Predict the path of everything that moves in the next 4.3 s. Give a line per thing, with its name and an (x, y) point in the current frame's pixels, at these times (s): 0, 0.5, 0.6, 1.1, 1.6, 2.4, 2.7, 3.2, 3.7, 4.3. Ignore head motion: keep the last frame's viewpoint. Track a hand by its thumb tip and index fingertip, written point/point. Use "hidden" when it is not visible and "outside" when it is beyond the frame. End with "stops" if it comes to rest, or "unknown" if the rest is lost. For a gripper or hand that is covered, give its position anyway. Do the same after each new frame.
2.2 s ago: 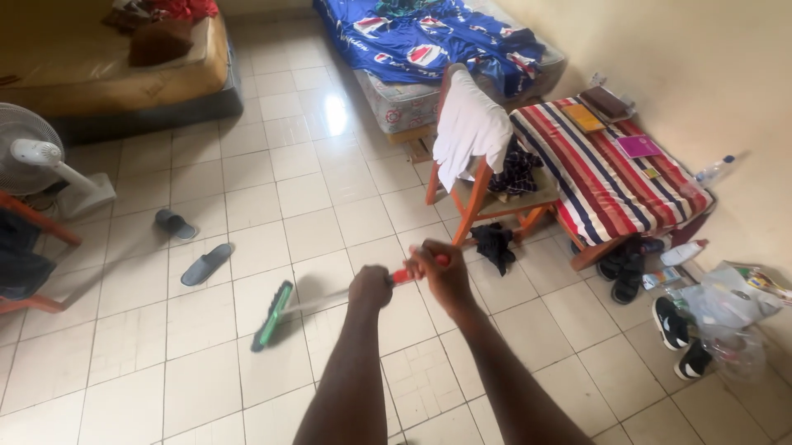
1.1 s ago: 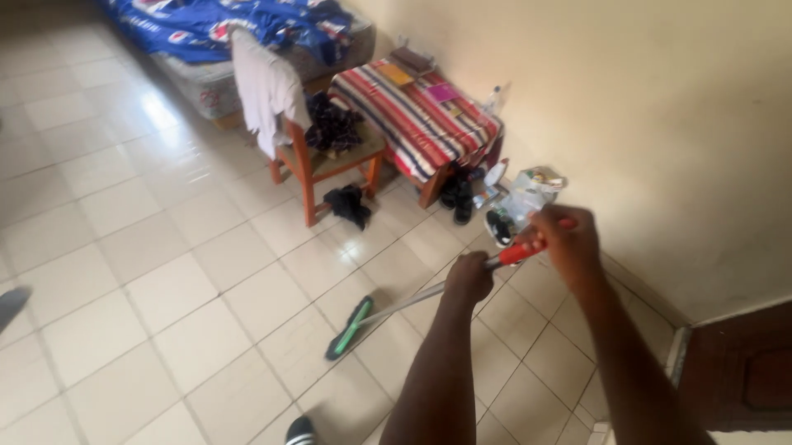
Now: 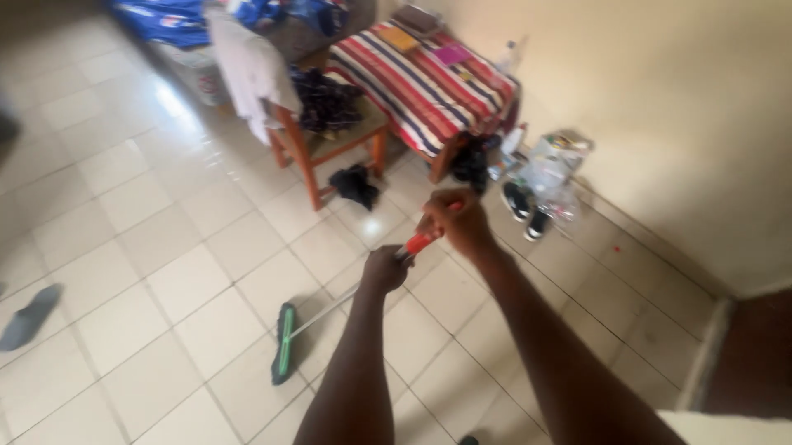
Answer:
green broom with metal pole and red grip: (346, 297) (481, 280) (539, 234) (383, 360) (469, 297) (457, 224) (495, 231) (586, 242) (477, 164) (598, 205)
left hand: (406, 259)/(409, 263) (529, 241)/(526, 243) (527, 238)/(520, 246) (414, 292)/(415, 296) (504, 250)/(505, 241) (449, 230)/(445, 237) (480, 239)/(481, 242) (608, 201)/(597, 211) (461, 180)/(460, 181) (590, 225)/(592, 226)
right hand: (426, 207)/(440, 224) (601, 178)/(619, 201) (603, 180)/(618, 202) (486, 231)/(491, 254) (574, 178)/(578, 204) (488, 161)/(501, 192) (543, 164)/(546, 186) (673, 94)/(676, 132) (525, 92)/(523, 120) (660, 123)/(654, 151)

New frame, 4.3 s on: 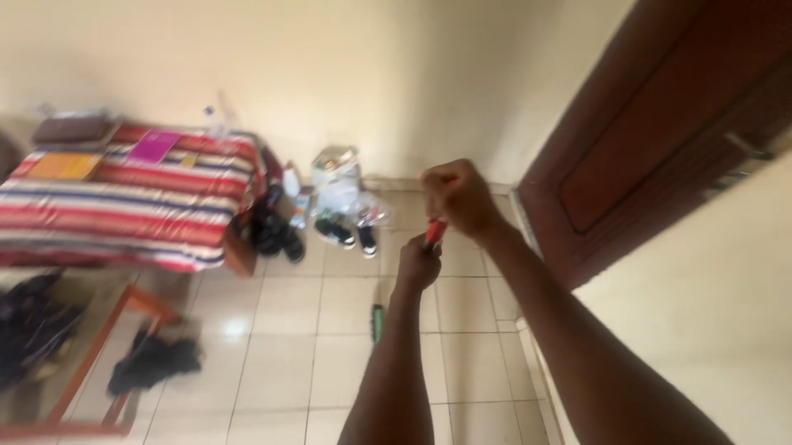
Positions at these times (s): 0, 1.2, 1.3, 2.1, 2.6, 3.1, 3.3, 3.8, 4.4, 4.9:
green broom with metal pole and red grip: (428, 245) (381, 273) (412, 266) (348, 227) (236, 225) (280, 221) (316, 217) (455, 204) (373, 209) (307, 236)
left hand: (431, 246)/(433, 246) (411, 243)/(412, 242) (442, 235)/(443, 232) (383, 178)/(385, 178) (287, 216)/(289, 215) (342, 204)/(335, 203) (374, 201)/(369, 202) (505, 188)/(503, 191) (407, 181)/(408, 187) (346, 234)/(348, 233)
right hand: (426, 171)/(440, 200) (434, 174)/(443, 199) (469, 161)/(478, 183) (384, 81)/(407, 101) (285, 146)/(283, 158) (329, 117)/(337, 139) (370, 112)/(377, 134) (534, 94)/(543, 113) (432, 90)/(443, 109) (368, 164)/(374, 186)

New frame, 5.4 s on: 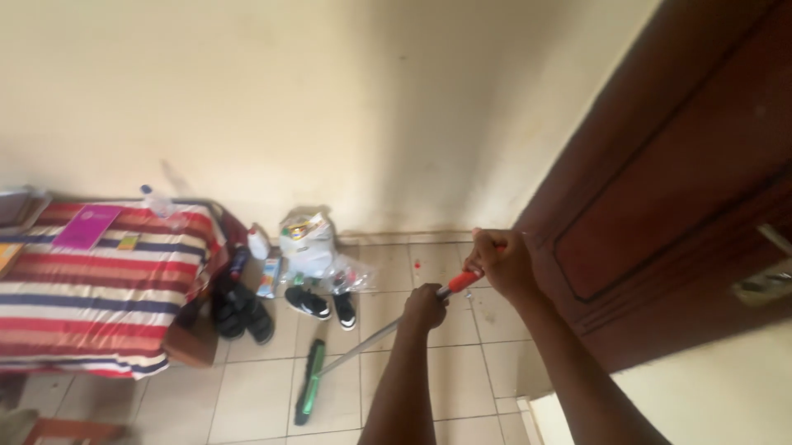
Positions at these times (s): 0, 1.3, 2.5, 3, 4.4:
green broom with metal pole and red grip: (386, 330) (471, 333) (446, 323) (506, 375) outside
left hand: (443, 303)/(442, 299) (513, 279)/(517, 277) (451, 306)/(447, 294) (500, 301)/(494, 282) (662, 402)/(639, 412)
right hand: (474, 232)/(482, 264) (562, 223)/(589, 242) (455, 252)/(470, 283) (484, 301)/(509, 324) (758, 348)/(756, 395)

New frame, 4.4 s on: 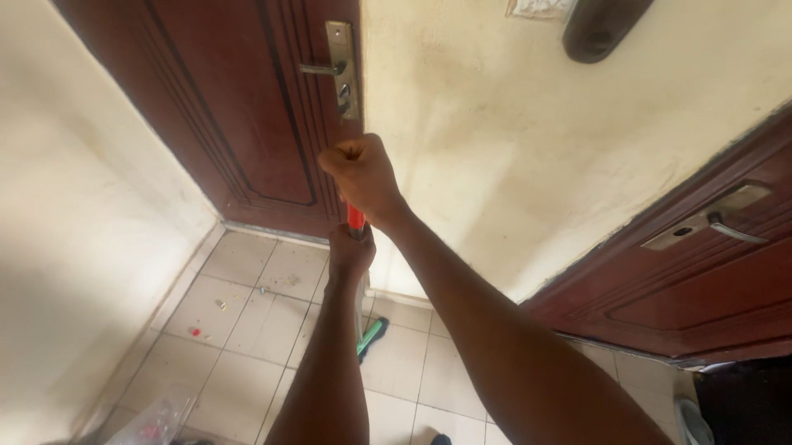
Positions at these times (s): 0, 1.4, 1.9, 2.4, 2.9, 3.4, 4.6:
green broom with metal pole and red grip: (360, 290) (521, 315) (400, 272) (313, 277) (320, 401) outside (251, 404)
left hand: (367, 224)/(367, 242) (533, 266)/(527, 284) (422, 231)/(418, 245) (367, 218)/(360, 236) (433, 386)/(425, 392) outside (328, 374)/(324, 377)
right hand: (326, 155)/(347, 181) (522, 183)/(545, 208) (361, 154)/(383, 166) (284, 142)/(302, 162) (475, 387)/(468, 436) outside (281, 279)/(274, 305)

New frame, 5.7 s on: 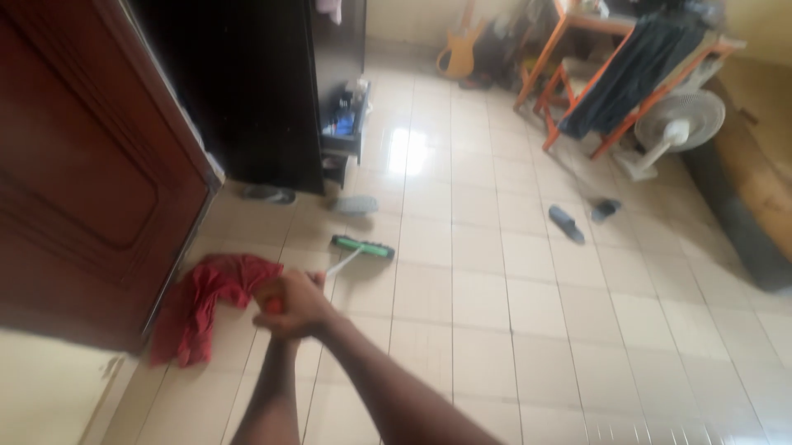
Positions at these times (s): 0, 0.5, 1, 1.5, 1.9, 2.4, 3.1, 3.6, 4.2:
green broom with metal pole and red grip: (335, 268) (302, 323) (166, 326) (220, 308) (331, 374) (95, 388) outside (59, 382) (43, 424)
left hand: (323, 259)/(322, 262) (286, 303)/(256, 273) (248, 323)/(224, 301) (240, 318)/(259, 292) (278, 310)/(244, 290) (181, 356)/(159, 345) outside (29, 334)/(56, 361) outside
right hand: (264, 317)/(272, 311) (182, 340)/(184, 332) (134, 374)/(143, 349) (193, 356)/(194, 363) (194, 405)/(194, 395) outside outside outside outside

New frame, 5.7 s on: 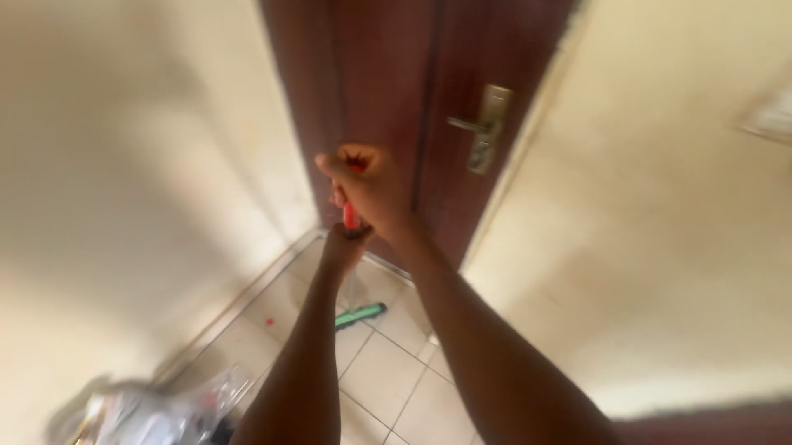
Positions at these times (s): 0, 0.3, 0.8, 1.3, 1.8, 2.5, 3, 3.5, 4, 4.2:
green broom with metal pole and red grip: (353, 266) (291, 303) outside (217, 330) (268, 208) (266, 181) (232, 172) (229, 135) (179, 84) (170, 86)
left hand: (374, 226)/(369, 239) (304, 250)/(295, 264) (182, 355)/(192, 371) (244, 310)/(239, 322) (281, 213)/(285, 215) (275, 182)/(274, 186) (244, 184)/(253, 190) (242, 155)/(250, 157) (198, 105)/(207, 112) (189, 101)/(182, 109)
right hand: (322, 156)/(338, 182) (160, 214)/(219, 232) outside/(43, 350) (146, 250)/(178, 277) (205, 119)/(240, 139) (210, 97)/(240, 107) (160, 79)/(198, 88) (170, 43)/(197, 54) outside outside/(130, 10)

